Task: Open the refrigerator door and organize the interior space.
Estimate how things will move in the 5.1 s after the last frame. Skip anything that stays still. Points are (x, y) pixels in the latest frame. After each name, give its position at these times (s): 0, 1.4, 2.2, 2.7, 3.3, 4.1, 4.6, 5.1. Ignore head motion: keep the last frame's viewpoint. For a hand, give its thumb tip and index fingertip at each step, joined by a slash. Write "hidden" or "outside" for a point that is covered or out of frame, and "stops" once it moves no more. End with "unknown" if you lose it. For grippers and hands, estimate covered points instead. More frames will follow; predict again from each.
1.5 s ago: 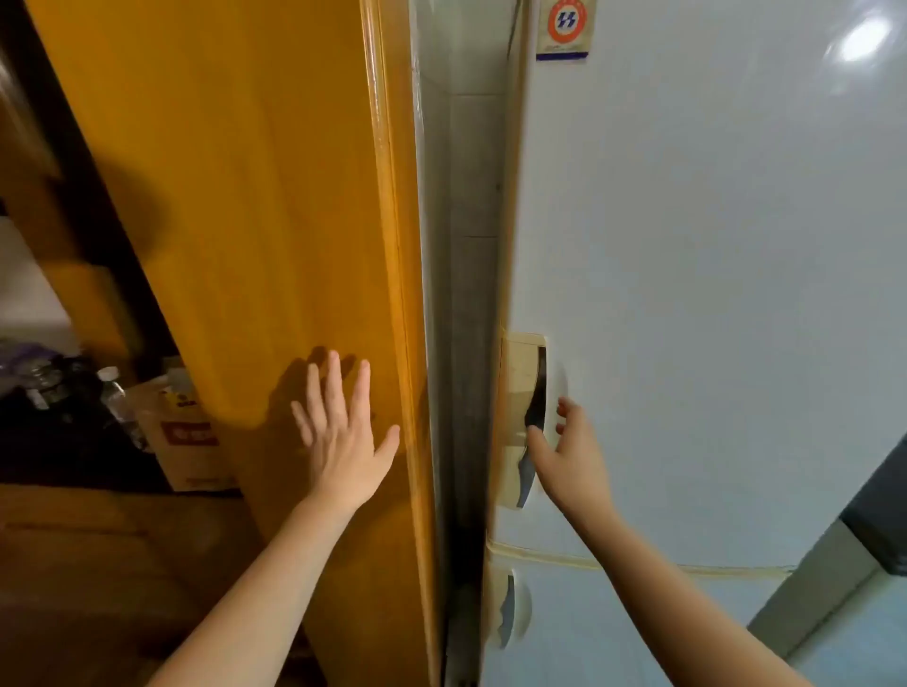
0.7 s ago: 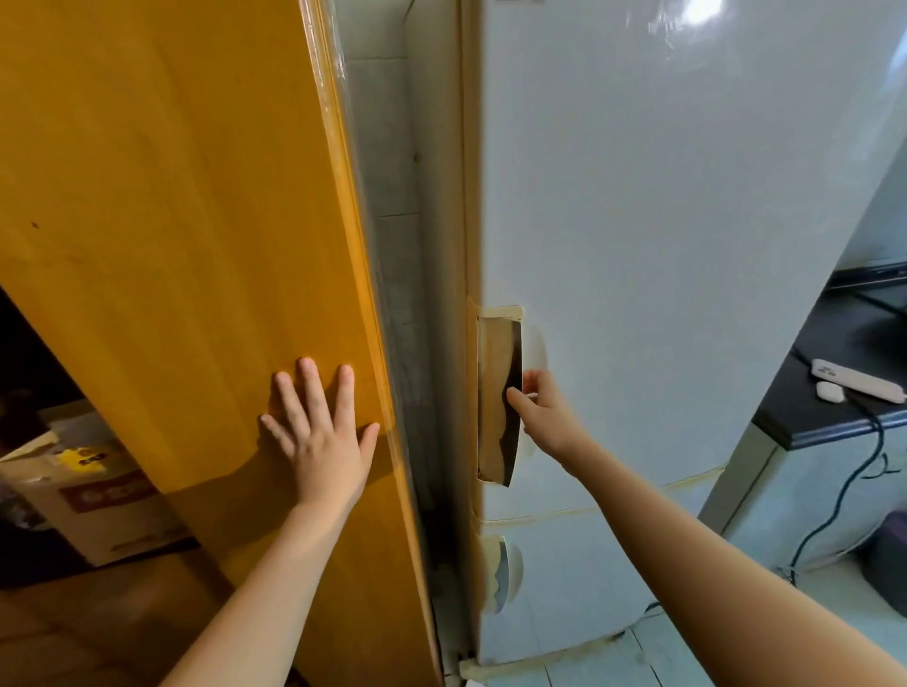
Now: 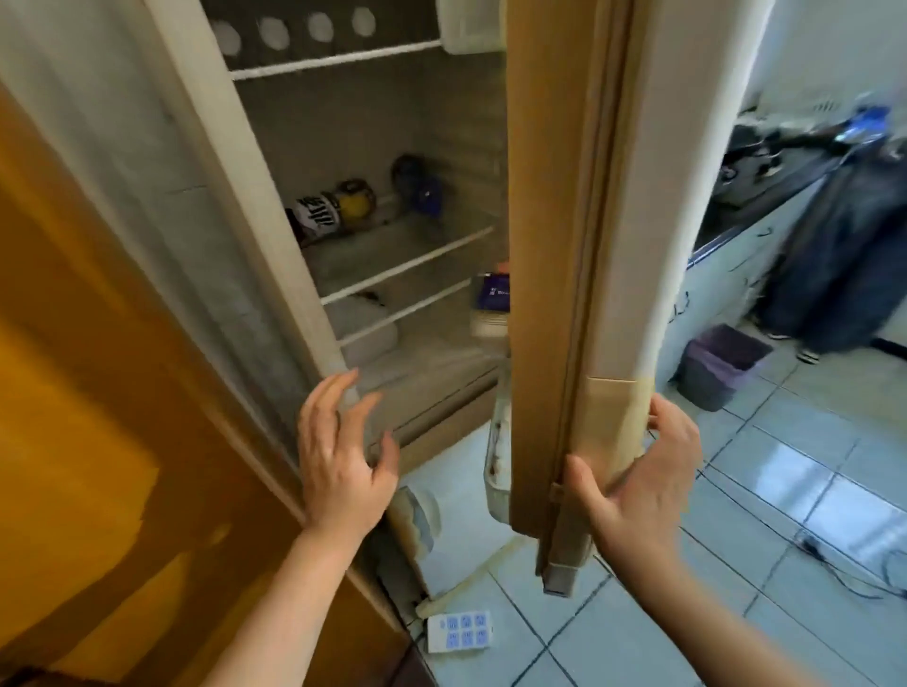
white upper refrigerator door: (602, 212) (828, 100) (797, 94) (787, 91) (760, 84) hidden hidden hidden
blue sports drink bottle: (417, 184) (417, 184) (417, 184) (417, 184) (417, 184) (422, 181) (422, 152) (416, 147)
left hand: (388, 420)/(376, 392) (706, 230)/(682, 171) (673, 230)/(673, 168) (693, 213)/(693, 162) (477, 234)/(475, 219) (329, 229)/(319, 223) (312, 208)/(283, 229) (304, 205)/(275, 221)
right hand: (572, 450)/(634, 401) outside (879, 195)/outside (850, 176)/(886, 140) (631, 210)/(629, 191) (431, 217)/(424, 193) (421, 163)/(419, 145) (401, 92)/(405, 86)

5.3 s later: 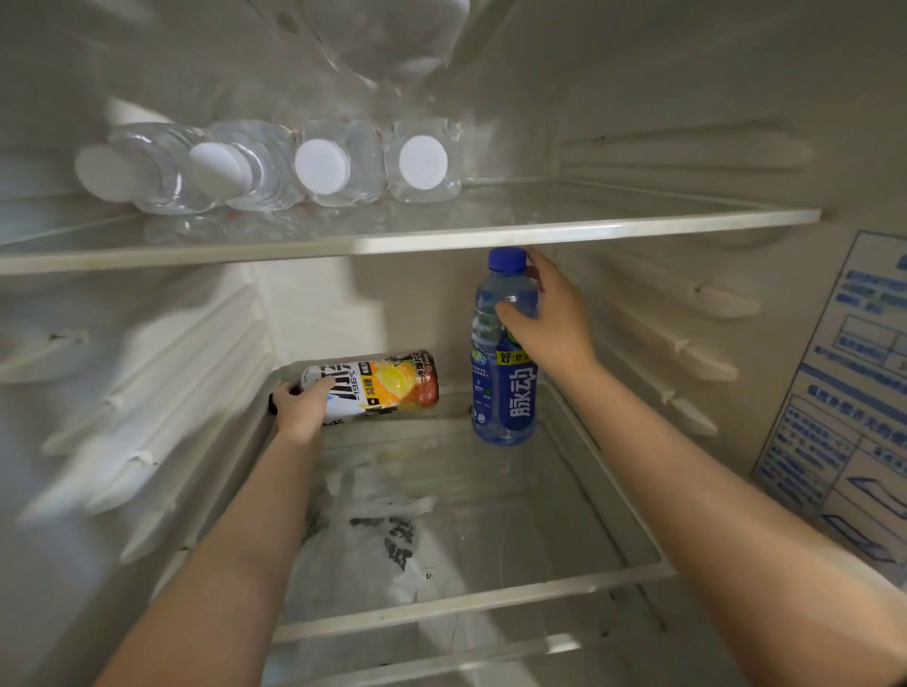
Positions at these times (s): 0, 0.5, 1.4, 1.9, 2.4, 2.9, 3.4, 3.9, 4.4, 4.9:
blue sports drink bottle: (503, 354) (505, 352) (526, 329) (527, 333) (512, 311) stops
black-capped iced tea bottle: (361, 387) (369, 384) (435, 361) (437, 359) (509, 363) (542, 366) (553, 363) (551, 359) (552, 361) (539, 367)
left hand: (330, 376)/(296, 384) (337, 361)/(296, 386) (447, 356)/(417, 286) (447, 385)/(408, 336) (517, 389)/(479, 350) (527, 360)/(526, 336) (543, 362)/(511, 333) (544, 364)/(526, 342) (549, 370)/(533, 355) (501, 458)/(505, 447)
right hand: (495, 304)/(509, 267) (488, 406)/(522, 362) (513, 372)/(550, 355) (512, 375)/(552, 359) (556, 389)/(553, 374) (532, 413)/(558, 375) (552, 411)/(585, 379) (553, 406)/(583, 378) (559, 417)/(588, 382) (607, 540)/(622, 490)

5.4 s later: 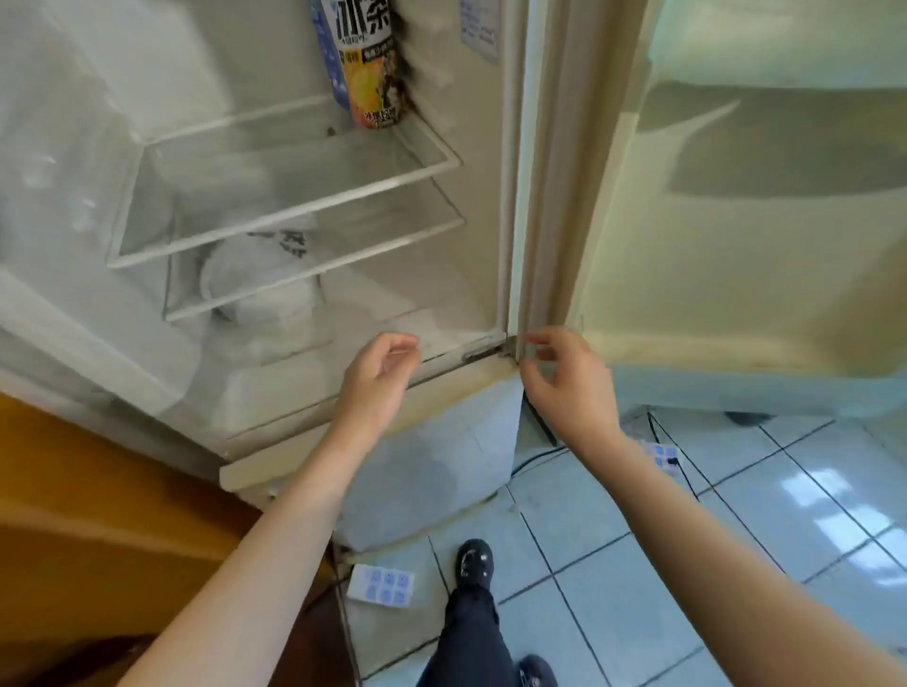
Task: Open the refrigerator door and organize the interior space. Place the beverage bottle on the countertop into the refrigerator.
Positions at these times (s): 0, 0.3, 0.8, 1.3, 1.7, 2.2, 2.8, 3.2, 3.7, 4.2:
left hand: (415, 353)/(421, 345) (512, 517)/(516, 515) outside outside unknown
right hand: (527, 357)/(525, 335) (645, 591)/(646, 571) outside unknown

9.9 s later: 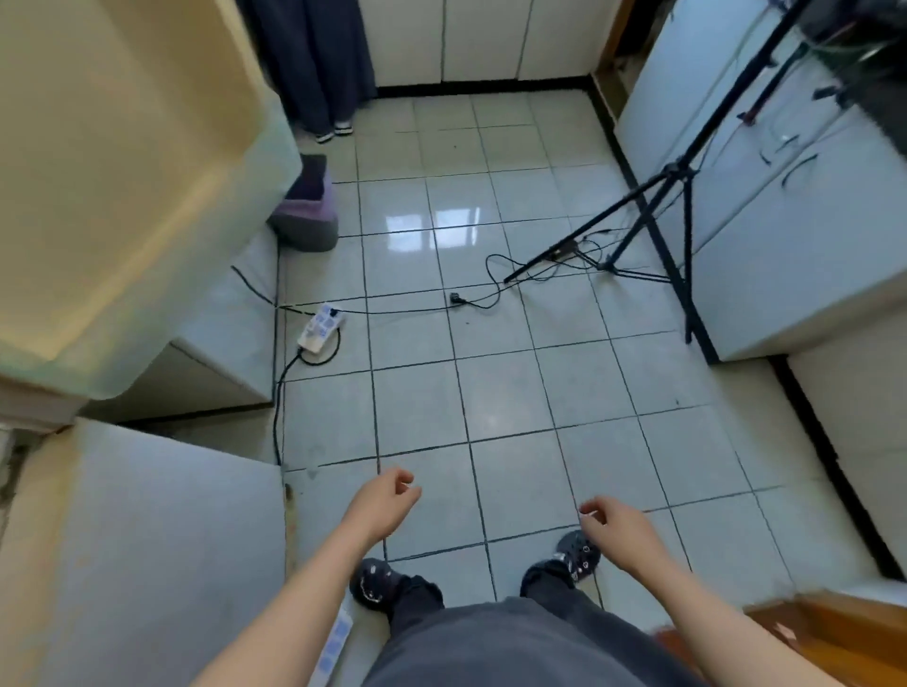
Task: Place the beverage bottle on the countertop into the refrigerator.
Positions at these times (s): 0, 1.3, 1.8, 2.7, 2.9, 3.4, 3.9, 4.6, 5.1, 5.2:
green tea bottle with lime cap: hidden outside outside outside outside outside outside outside (892, 420) (820, 454)
left hand: (417, 484)/(410, 478) outside outside outside outside outside outside outside outside outside/(890, 414)
right hand: (583, 517)/(576, 508) outside outside outside outside outside outside outside outside outside

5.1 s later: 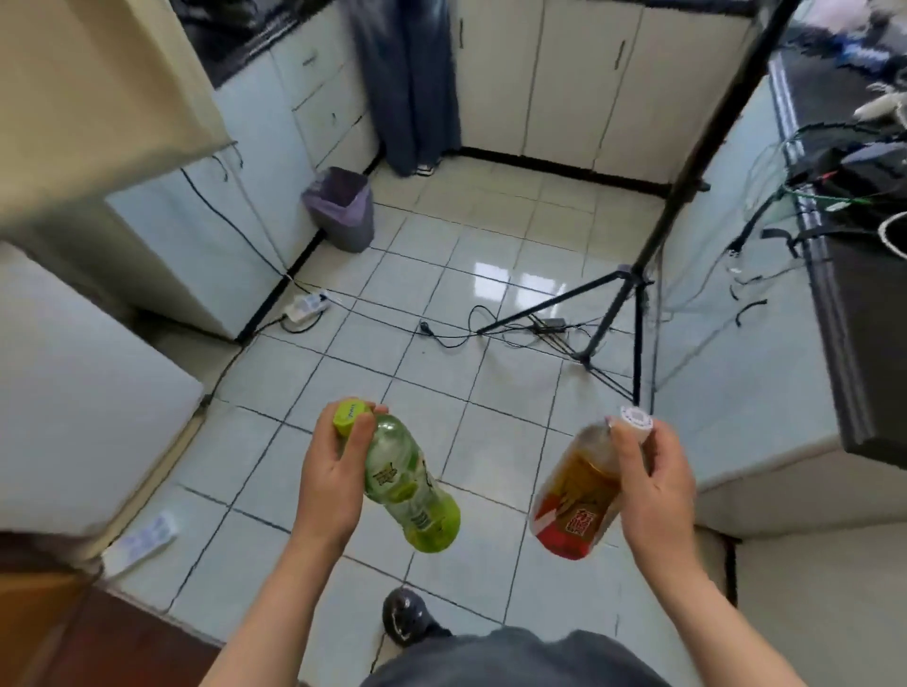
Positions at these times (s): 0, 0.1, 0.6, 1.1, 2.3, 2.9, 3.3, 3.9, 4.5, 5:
green tea bottle with lime cap: (401, 477) (300, 470) (2, 499) outside outside outside outside outside outside hidden
white-capped amber energy drink bottle: (585, 486) (499, 446) (129, 373) outside outside outside outside outside outside hidden
left hand: (368, 411)/(381, 408) (256, 413)/(271, 410) outside outside outside outside outside outside outside (5, 363)/(22, 365)
right hand: (619, 428)/(608, 431) (523, 384)/(525, 394) (139, 322)/(150, 330) outside outside outside outside outside outside (91, 389)/(102, 392)

